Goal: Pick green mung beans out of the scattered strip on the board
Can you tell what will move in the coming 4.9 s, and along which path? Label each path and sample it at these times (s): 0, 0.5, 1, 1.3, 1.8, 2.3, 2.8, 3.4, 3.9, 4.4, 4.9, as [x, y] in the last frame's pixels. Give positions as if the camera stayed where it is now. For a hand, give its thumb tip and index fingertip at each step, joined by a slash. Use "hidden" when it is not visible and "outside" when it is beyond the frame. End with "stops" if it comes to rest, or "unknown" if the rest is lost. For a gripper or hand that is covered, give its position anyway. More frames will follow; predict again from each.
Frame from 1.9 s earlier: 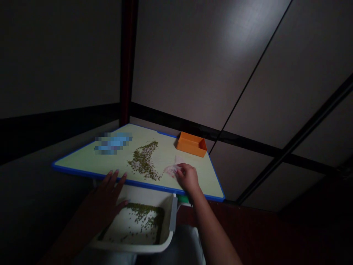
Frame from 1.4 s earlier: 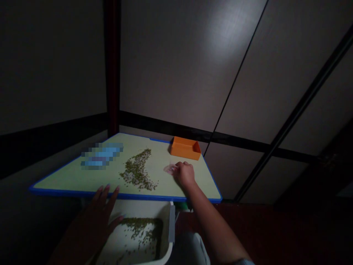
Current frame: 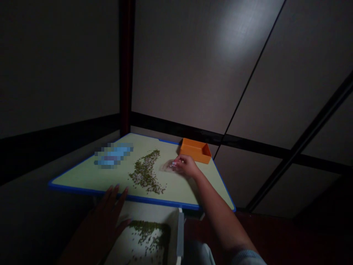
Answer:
clear pink plastic set square: [170, 166] [156, 181] [155, 183] [154, 184] [158, 183] [158, 184] [161, 183] [166, 180] [157, 187] [156, 189] [163, 183]
right hand: [173, 164]/[175, 164] [158, 175]/[160, 176] [156, 179]/[157, 181] [155, 180]/[156, 182] [158, 181]/[160, 182] [159, 183]/[160, 183] [165, 179]/[165, 181] [170, 179]/[171, 180] [154, 185]/[164, 188] [156, 187]/[165, 189] [164, 179]/[173, 183]

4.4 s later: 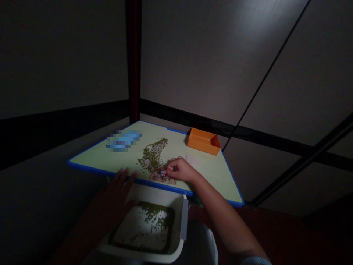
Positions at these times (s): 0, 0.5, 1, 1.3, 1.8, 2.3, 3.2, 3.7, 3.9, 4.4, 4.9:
clear pink plastic set square: [163, 175] [169, 170] [178, 161] [178, 159] [179, 168] [186, 165] [188, 170] stops
right hand: [163, 173]/[171, 176] [171, 167]/[179, 170] [182, 160]/[185, 165] [180, 159]/[184, 164] [182, 165]/[184, 169] [188, 162]/[195, 170] [190, 168]/[195, 175] stops

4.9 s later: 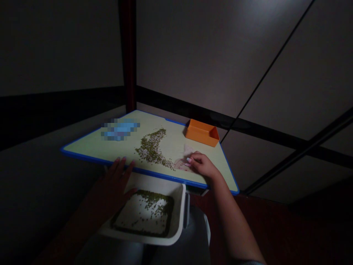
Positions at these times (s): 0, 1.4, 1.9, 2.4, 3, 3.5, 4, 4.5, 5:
right hand: [186, 159]/[192, 167] [186, 160]/[192, 169] [182, 166]/[190, 171] [182, 164]/[189, 170] [185, 159]/[190, 168] [182, 164]/[190, 171] stops

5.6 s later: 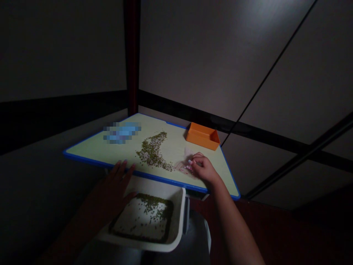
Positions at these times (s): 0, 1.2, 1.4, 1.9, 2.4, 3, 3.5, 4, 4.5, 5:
clear pink plastic set square: [185, 166] [184, 167] [184, 167] [183, 170] [181, 172] [180, 172] [179, 172] [176, 172] [180, 170] [187, 165]
right hand: [187, 161]/[194, 171] [185, 164]/[189, 172] [185, 164]/[189, 172] [183, 167]/[189, 174] [182, 169]/[188, 175] [182, 169]/[188, 175] [179, 168]/[187, 175] [177, 169]/[185, 175] [181, 166]/[189, 174] [190, 161]/[194, 170]

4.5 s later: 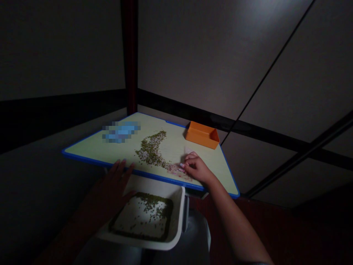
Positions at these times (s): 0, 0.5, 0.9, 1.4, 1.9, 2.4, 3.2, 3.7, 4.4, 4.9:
clear pink plastic set square: [179, 169] [186, 164] [186, 165] [185, 164] [186, 165] [186, 167] [184, 167] [188, 161] [185, 163] [187, 160]
right hand: [180, 165]/[188, 173] [189, 160]/[194, 168] [188, 163]/[194, 170] [187, 162]/[193, 170] [187, 163]/[192, 171] [187, 164]/[192, 172] [185, 165]/[191, 172] [190, 160]/[195, 167] [187, 161]/[192, 168] [190, 159]/[194, 166]

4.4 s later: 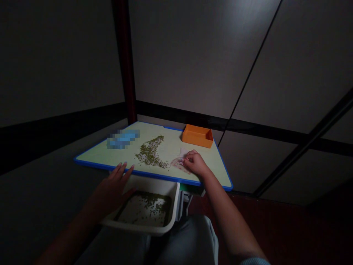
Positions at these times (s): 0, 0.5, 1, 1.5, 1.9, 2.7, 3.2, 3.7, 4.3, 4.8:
clear pink plastic set square: [180, 162] [182, 159] [182, 158] [180, 161] [183, 158] [171, 155] [163, 154] [169, 159] [180, 158] [184, 157]
right hand: [182, 161]/[187, 166] [185, 158]/[189, 164] [186, 156]/[189, 162] [181, 159]/[187, 165] [186, 156]/[188, 162] [175, 153]/[178, 157] [166, 151]/[169, 154] [172, 156]/[176, 160] [187, 154]/[188, 161] [190, 155]/[187, 158]

